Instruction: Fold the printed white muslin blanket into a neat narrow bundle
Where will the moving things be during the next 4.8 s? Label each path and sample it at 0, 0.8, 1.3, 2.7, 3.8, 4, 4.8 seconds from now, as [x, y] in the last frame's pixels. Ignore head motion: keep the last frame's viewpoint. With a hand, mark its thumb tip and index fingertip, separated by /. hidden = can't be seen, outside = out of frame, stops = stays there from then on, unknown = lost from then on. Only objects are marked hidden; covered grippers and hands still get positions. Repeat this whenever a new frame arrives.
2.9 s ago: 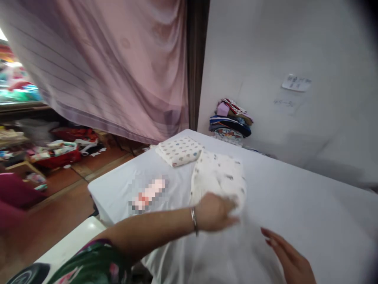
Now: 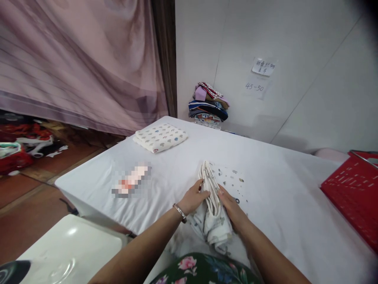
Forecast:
printed white muslin blanket: [216, 205] [219, 206] [217, 207] [233, 167] [233, 174] [246, 163] [226, 172]
left hand: [211, 192]/[206, 180] [202, 192]/[198, 186] [215, 186]/[216, 186] [190, 145]/[189, 147] [179, 142]/[185, 135] [188, 104]/[192, 95] [216, 188]/[217, 187]
right hand: [219, 191]/[214, 183] [234, 193]/[231, 182] [216, 194]/[215, 181] [296, 174]/[284, 170] [325, 188]/[319, 181] unknown

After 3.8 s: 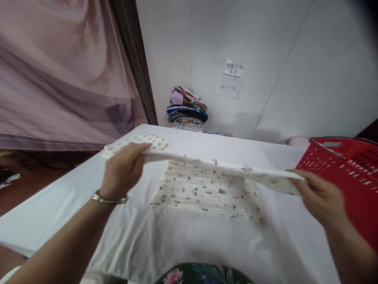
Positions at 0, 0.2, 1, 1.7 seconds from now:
printed white muslin blanket: [208, 181] [218, 169] [208, 176] [205, 176]
left hand: [144, 156]/[152, 147] [144, 114]/[149, 104] [198, 196]/[200, 195] [235, 206]/[231, 196]

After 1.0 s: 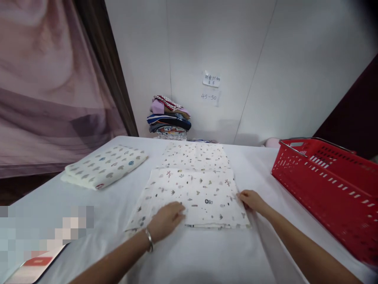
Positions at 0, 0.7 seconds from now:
left hand: [183, 212]/[185, 210] [219, 219]/[216, 208]
right hand: [238, 193]/[240, 198] [215, 201]/[217, 199]

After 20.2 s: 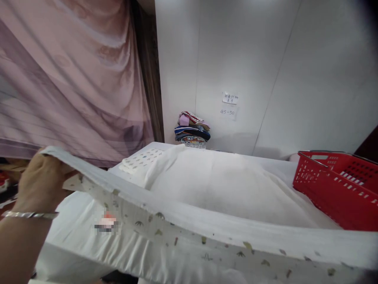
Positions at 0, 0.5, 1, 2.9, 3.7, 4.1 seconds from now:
printed white muslin blanket: hidden hidden [209, 172] hidden [204, 184] [202, 188]

